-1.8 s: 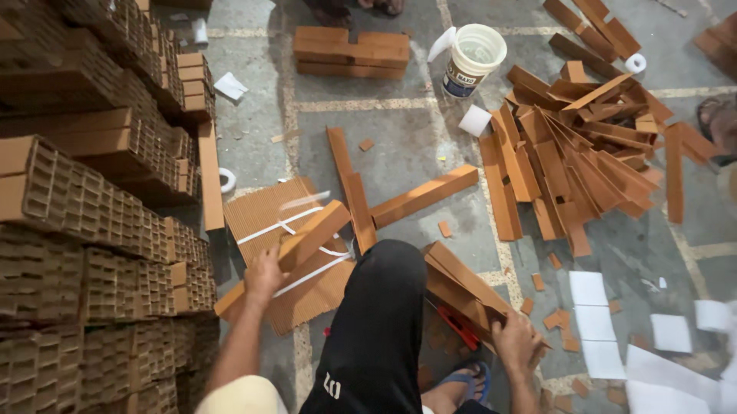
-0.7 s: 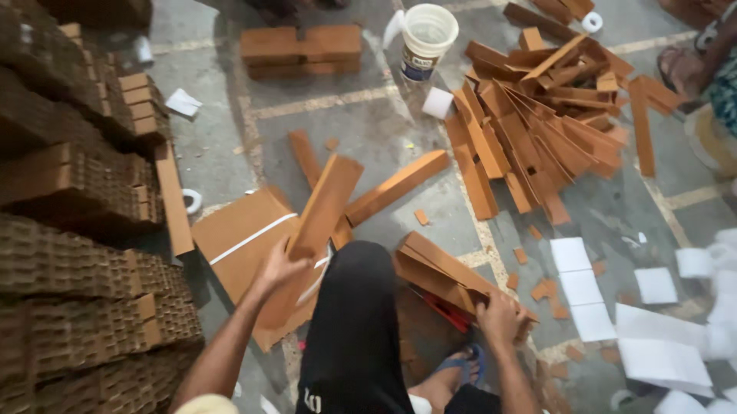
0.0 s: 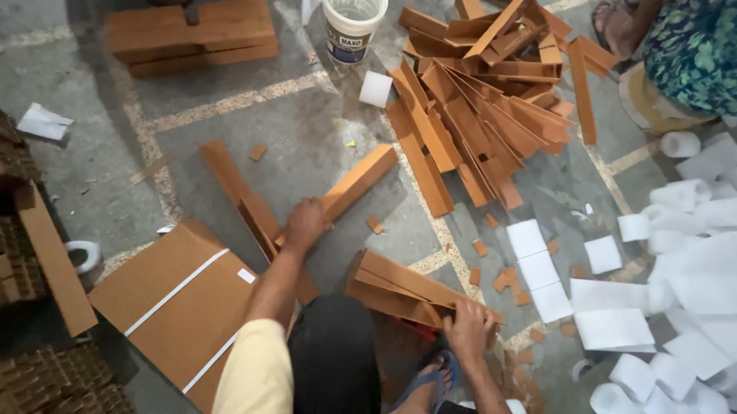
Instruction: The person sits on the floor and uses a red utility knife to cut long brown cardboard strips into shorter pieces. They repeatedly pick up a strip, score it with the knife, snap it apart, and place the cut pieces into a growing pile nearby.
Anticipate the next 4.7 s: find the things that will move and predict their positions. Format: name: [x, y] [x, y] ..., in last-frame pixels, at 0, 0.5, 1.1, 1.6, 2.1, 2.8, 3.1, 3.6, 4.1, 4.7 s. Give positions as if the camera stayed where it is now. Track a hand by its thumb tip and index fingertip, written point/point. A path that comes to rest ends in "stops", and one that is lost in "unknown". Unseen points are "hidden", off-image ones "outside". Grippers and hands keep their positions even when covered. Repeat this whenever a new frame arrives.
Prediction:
brown cardboard angle strip: [340, 195] [340, 197] [350, 186] [516, 189] [556, 300] [533, 298] [531, 298] [509, 296] [552, 305] [499, 292]
brown cardboard angle strip: hidden hidden hidden hidden [505, 267] [486, 258] [480, 262] [427, 216] [533, 349] [560, 375]
notched brown cardboard strip: [417, 300] [418, 306] [430, 318] outside outside outside outside outside outside [502, 396]
left hand: [332, 226]/[318, 206] [322, 228]/[313, 211] [345, 223]/[344, 216] [457, 290]/[467, 240] [507, 393]/[515, 331] [458, 312]/[484, 277] [461, 288]/[470, 290] [429, 261]/[425, 231] [518, 351]/[524, 353] [410, 302]/[413, 292]
right hand: [449, 318]/[456, 304] [451, 318]/[461, 300] [454, 319]/[461, 303] [474, 288]/[478, 260] [503, 347]/[526, 329] [545, 335]/[513, 309] [539, 332]/[507, 309] [519, 325]/[492, 309] [548, 352]/[536, 340] [526, 329]/[529, 316]

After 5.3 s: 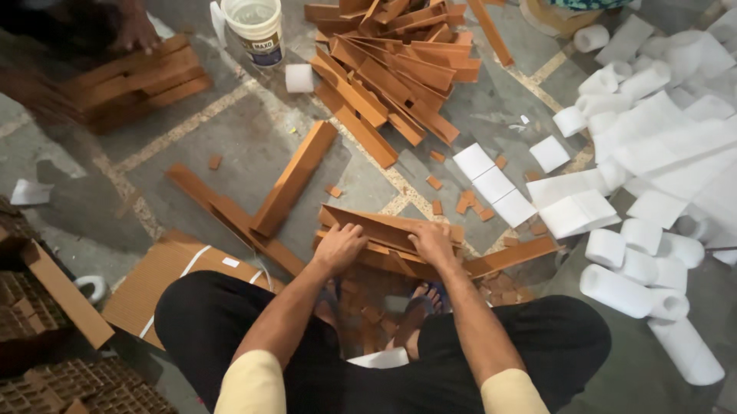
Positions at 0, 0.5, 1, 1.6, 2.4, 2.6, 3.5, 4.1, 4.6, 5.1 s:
red utility knife: [395, 268] [395, 268] [395, 268] [395, 268] [395, 268] [395, 268] [384, 278] [401, 239] [396, 242] [394, 234]
notched brown cardboard strip: [382, 243] [396, 249] [384, 240] [382, 228] [401, 233] [396, 230] [379, 201] [378, 217] [374, 210] [369, 194]
left hand: [360, 249]/[362, 245] [354, 221]/[356, 211] [317, 224]/[312, 217] [320, 226]/[316, 222] [347, 243]/[351, 219] [379, 233]/[382, 231] [378, 226]/[380, 224] stops
right hand: [410, 234]/[409, 227] [436, 251]/[435, 243] [447, 244]/[457, 232] [451, 239]/[461, 238] [454, 240]/[462, 238] [457, 246]/[466, 244] [396, 292]/[396, 279] [403, 255]/[412, 243] [396, 260]/[403, 252] [394, 254]/[404, 253]

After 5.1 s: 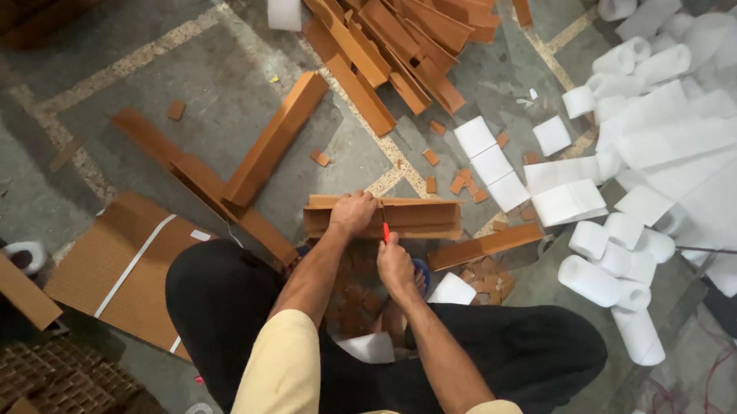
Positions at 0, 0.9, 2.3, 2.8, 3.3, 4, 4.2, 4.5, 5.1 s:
red utility knife: [386, 231] [401, 254] [386, 224] [366, 275] [358, 268] stops
brown cardboard angle strip: [386, 214] [383, 229] [380, 219] [388, 228] [380, 240] [447, 192] [483, 213] [468, 234] [444, 227]
notched brown cardboard strip: [383, 222] [416, 301] [395, 272] [392, 378] outside hidden hidden hidden hidden
left hand: [368, 212]/[370, 209] [369, 224]/[375, 216] [372, 215]/[377, 209] [371, 227]/[377, 211] [357, 250]/[370, 229] [392, 256]/[392, 219] [446, 244]/[446, 221] [434, 259]/[428, 244] [425, 238]/[417, 234]
right hand: [381, 245]/[391, 244] [394, 265]/[404, 261] [384, 233]/[391, 233] [372, 273]/[368, 261] [382, 228]/[374, 219] [453, 204]/[454, 193] [464, 218]/[469, 209] [448, 242]/[450, 228] [436, 231]/[428, 226]

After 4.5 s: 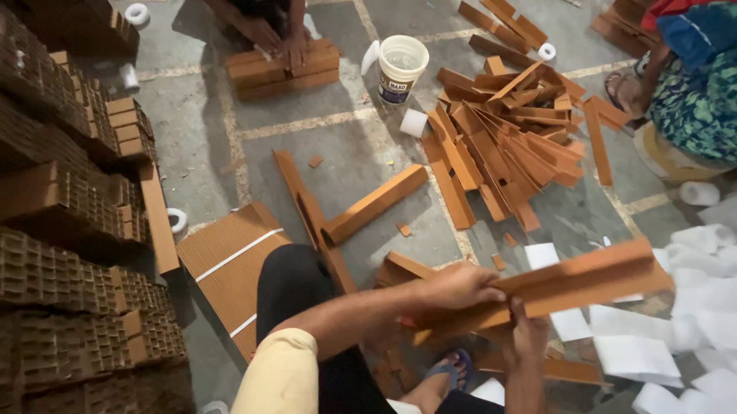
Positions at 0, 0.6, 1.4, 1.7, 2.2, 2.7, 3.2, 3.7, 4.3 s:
brown cardboard angle strip: [536, 293] [512, 291] [468, 233] [453, 233] [548, 102] hidden hidden hidden hidden
brown cardboard angle strip: [375, 204] [375, 204] [375, 204] [375, 204] [375, 204] [378, 195] [370, 183] [434, 285] [431, 289]
notched brown cardboard strip: [409, 276] [409, 276] [409, 276] [409, 276] [409, 276] [440, 257] [492, 212] [491, 259] [456, 280]
left hand: [501, 298]/[497, 291] [494, 287]/[487, 287] [457, 232]/[458, 227] [446, 233]/[444, 217] [432, 232]/[425, 214] [347, 216]/[345, 208] [365, 208]/[358, 197] [402, 258]/[404, 261] [379, 250]/[389, 243]
right hand: [514, 300]/[518, 290] [502, 296]/[495, 293] [426, 313]/[415, 306] [431, 294]/[441, 280] [535, 189]/[548, 180] [468, 307]/[466, 296] [492, 283]/[497, 268] [506, 309]/[505, 298] [467, 306]/[468, 295]

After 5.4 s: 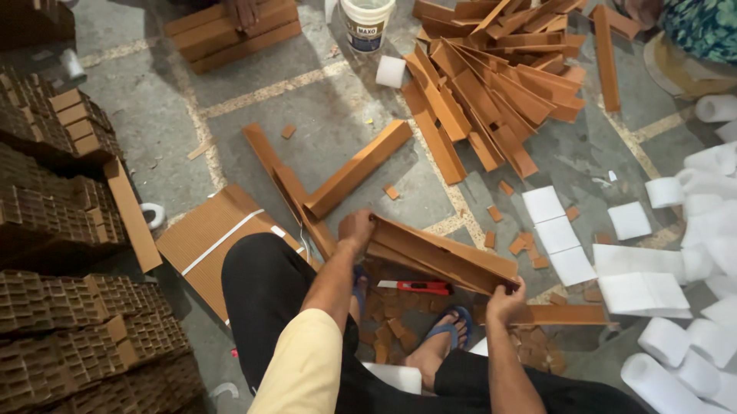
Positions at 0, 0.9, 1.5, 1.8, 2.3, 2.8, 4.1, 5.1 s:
red utility knife: [419, 286] [419, 286] [406, 290] [408, 296] [463, 261] [450, 260] [442, 253] [455, 265]
notched brown cardboard strip: [438, 260] [442, 253] [441, 247] [440, 249] [446, 249] stops
left hand: [372, 221]/[373, 218] [421, 238]/[422, 237] [430, 243]/[429, 239] [427, 240]/[431, 237] [428, 239]/[431, 238] [430, 236]/[431, 236] [430, 237]/[431, 236] [440, 241]/[440, 242]
right hand: [504, 279]/[521, 268] [506, 277]/[521, 265] [417, 291]/[415, 282] [423, 303]/[420, 293] [455, 271]/[466, 266] [444, 272]/[454, 266] [436, 265]/[445, 267] [448, 275]/[462, 275]

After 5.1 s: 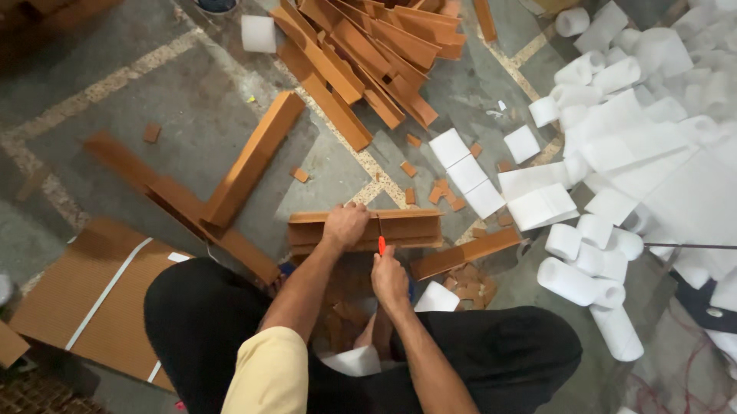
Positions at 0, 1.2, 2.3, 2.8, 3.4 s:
red utility knife: [381, 243] [347, 271] [374, 295] stops
brown cardboard angle strip: [371, 228] [371, 239] [431, 204] [403, 224] [392, 225]
notched brown cardboard strip: [368, 236] [373, 265] [313, 319] stops
left hand: [361, 221]/[362, 221] [343, 241]/[354, 222] [409, 226]/[402, 215] [402, 240]/[404, 239] [393, 233]/[392, 233]
right hand: [376, 255]/[389, 250] [357, 271]/[356, 263] [419, 210]/[419, 203] [413, 234]/[412, 230] [402, 229]/[396, 241]

